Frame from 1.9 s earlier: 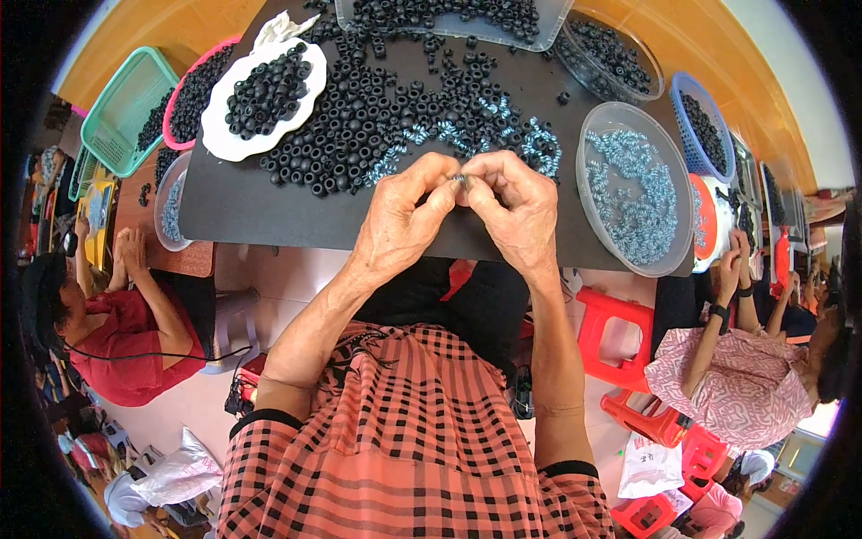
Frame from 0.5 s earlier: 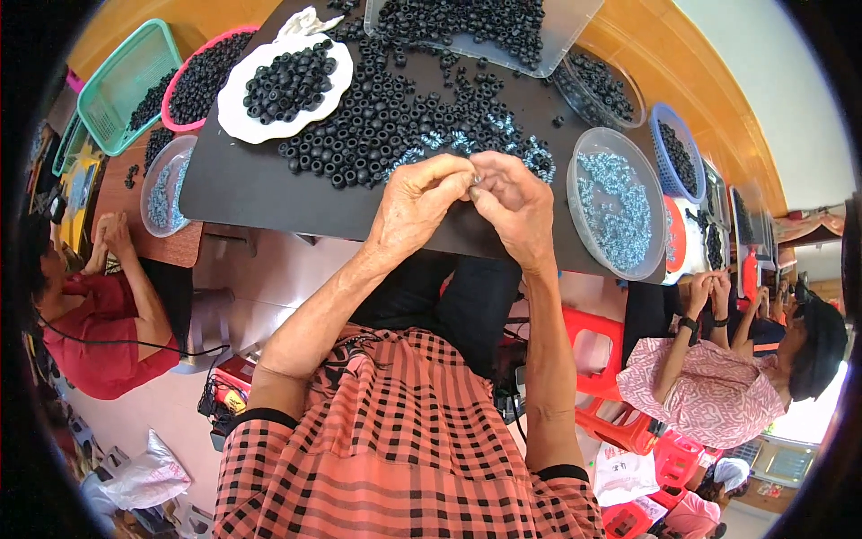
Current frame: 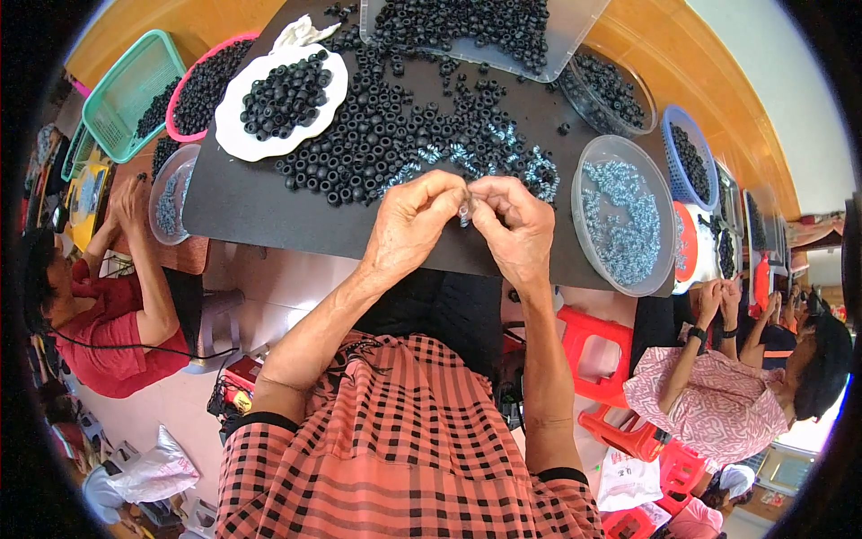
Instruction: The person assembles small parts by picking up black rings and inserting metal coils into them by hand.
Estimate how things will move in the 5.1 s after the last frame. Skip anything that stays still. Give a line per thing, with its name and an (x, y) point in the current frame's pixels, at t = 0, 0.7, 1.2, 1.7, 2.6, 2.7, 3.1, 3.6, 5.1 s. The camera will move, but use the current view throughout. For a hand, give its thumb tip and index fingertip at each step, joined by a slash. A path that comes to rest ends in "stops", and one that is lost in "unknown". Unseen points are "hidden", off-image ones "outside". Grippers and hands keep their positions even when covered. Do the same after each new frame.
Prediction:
blue metal coil: (465, 210) (481, 190) (479, 191) (478, 191) (480, 194) (481, 193) (479, 191) (478, 195) hidden
left hand: (457, 195)/(463, 202) (477, 328)/(480, 327) (483, 228)/(502, 245) (447, 268)/(450, 284) (457, 246)/(462, 248) (458, 243)/(463, 245) (459, 245)/(463, 245) (461, 254)/(464, 252) (440, 218)/(448, 202)
right hand: (472, 202)/(472, 192) (493, 194)/(488, 180) (494, 195)/(492, 181) (492, 197)/(490, 185) (494, 201)/(489, 188) (494, 199)/(489, 187) (489, 184)/(485, 183) (456, 113)/(442, 97) (468, 220)/(470, 205)

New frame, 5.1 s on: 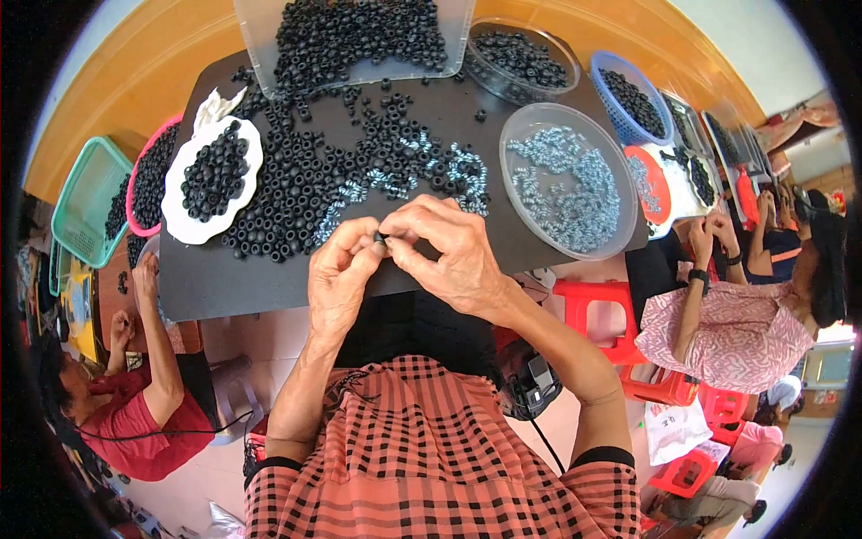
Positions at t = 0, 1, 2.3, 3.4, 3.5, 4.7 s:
black plastic ring: (379, 237) (380, 256) (366, 252) (373, 230) stops
left hand: (376, 246)/(380, 228) (375, 268)/(381, 256) (364, 263)/(371, 248) (370, 242)/(375, 231) stops
right hand: (398, 242)/(393, 228) (382, 191)/(374, 182) (377, 221)/(370, 216) (382, 217)/(373, 210) (382, 211)/(372, 204) (390, 232)/(379, 220)

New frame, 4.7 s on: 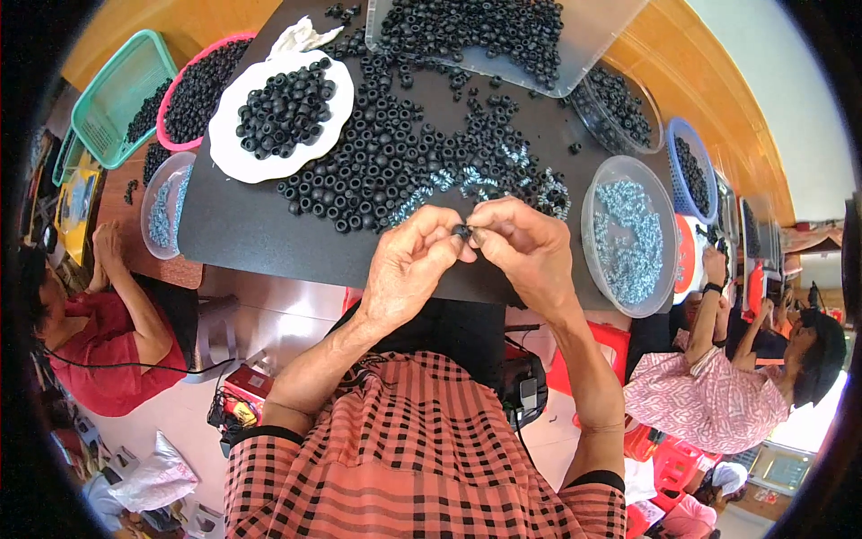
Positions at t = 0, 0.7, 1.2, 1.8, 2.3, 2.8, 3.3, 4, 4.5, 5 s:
black plastic ring: (461, 232) (479, 241) (478, 241) (485, 245) (480, 241) (479, 243) (483, 247) (484, 254) (486, 246) (488, 240)
left hand: (455, 239)/(463, 232) (470, 248)/(483, 240) (467, 245)/(483, 235) (471, 245)/(487, 240) (467, 242)/(486, 239) (468, 248)/(482, 242) (470, 250)/(483, 247) (476, 252)/(485, 262) (478, 244)/(489, 251) (474, 245)/(487, 246)
right hand: (478, 237)/(473, 222) (484, 250)/(487, 227) (476, 253)/(482, 218) (478, 256)/(487, 229) (474, 255)/(483, 222) (472, 255)/(481, 220) (482, 256)/(483, 224) (491, 252)/(481, 233) (494, 244)/(488, 216) (487, 255)/(490, 219)

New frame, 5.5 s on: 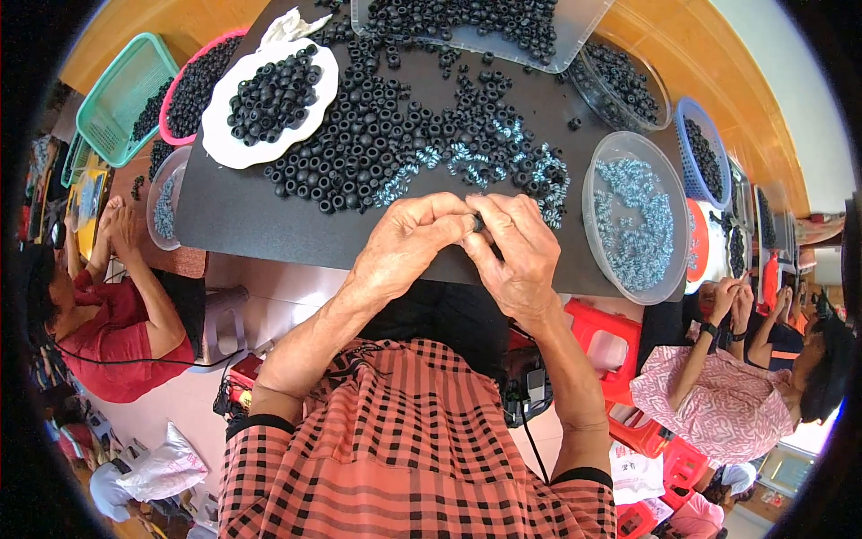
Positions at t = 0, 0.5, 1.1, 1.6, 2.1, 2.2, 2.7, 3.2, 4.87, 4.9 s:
black plastic ring: (477, 222) (468, 221) (510, 210) hidden hidden hidden hidden hidden hidden hidden
black plastic ring: hidden hidden hidden hidden (452, 65) (452, 70) (434, 119) (450, 186) (442, 220) (438, 220)
left hand: (464, 220)/(476, 229) (446, 212)/(464, 223) (437, 215)/(452, 223) (459, 236)/(469, 230) (465, 247)/(474, 242) (466, 249)/(474, 242) (426, 200)/(445, 199) (438, 187)/(458, 178) (438, 233)/(445, 216) (435, 234)/(442, 216)
right hand: (466, 234)/(474, 199) (458, 227)/(466, 195) (500, 218)/(508, 199) (637, 59)/(645, 45) (461, 72)/(455, 61) (457, 76)/(452, 66) (439, 136)/(426, 102) (461, 203)/(460, 168) (488, 220)/(492, 209) (494, 219)/(498, 207)

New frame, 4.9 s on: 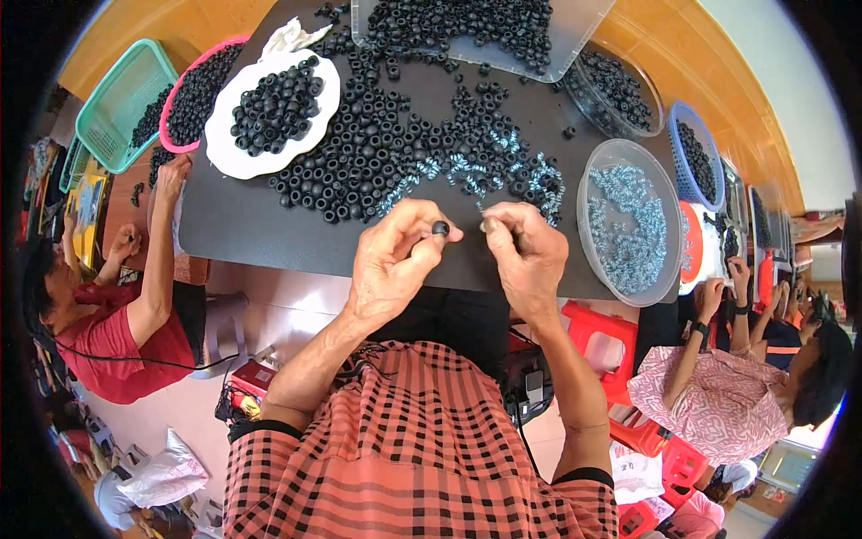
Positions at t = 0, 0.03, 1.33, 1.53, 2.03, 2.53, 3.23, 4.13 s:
black plastic ring: (440, 229) (437, 229) (431, 226) (436, 226) (448, 228) (450, 225) (460, 238) (466, 240)
blue metal coil: (480, 208) (481, 208) (450, 210) (443, 225) (454, 225) hidden hidden hidden
left hand: (436, 241)/(443, 225) (433, 242)/(440, 225) (426, 238)/(430, 223) (426, 237)/(433, 225) (444, 232)/(450, 226) (442, 230)/(447, 222) (454, 246)/(460, 237) (457, 249)/(466, 237)
right hand: (485, 228)/(488, 218) (490, 227)/(493, 215) (463, 210)/(451, 198) (449, 228)/(442, 212) (456, 232)/(458, 215) (457, 232)/(459, 214) (484, 118)/(478, 107) (480, 132)/(472, 120)

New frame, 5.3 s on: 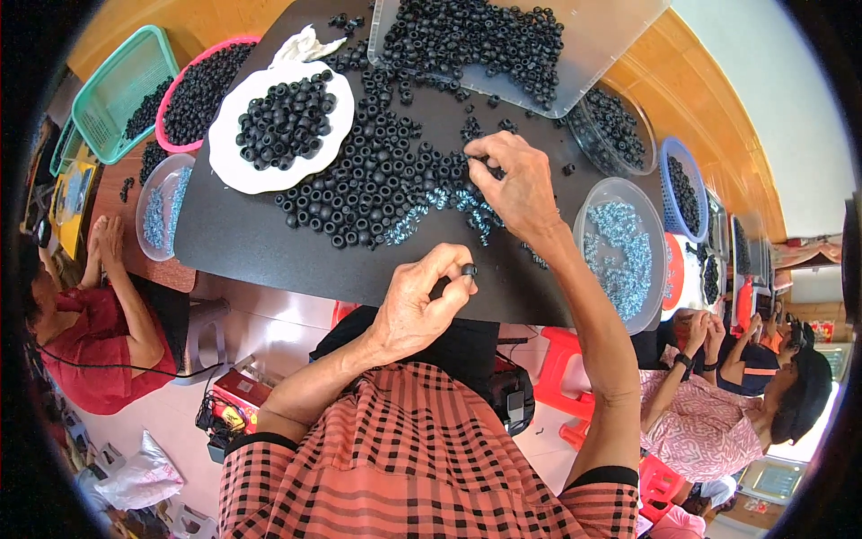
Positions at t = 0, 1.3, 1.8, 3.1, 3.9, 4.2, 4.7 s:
small black plastic cap: (471, 158) (479, 240) (477, 254) (471, 266) stops
right hand: (477, 164)/(475, 156) (481, 244)/(473, 234) (484, 255)/(478, 247) (477, 272)/(475, 257) stops

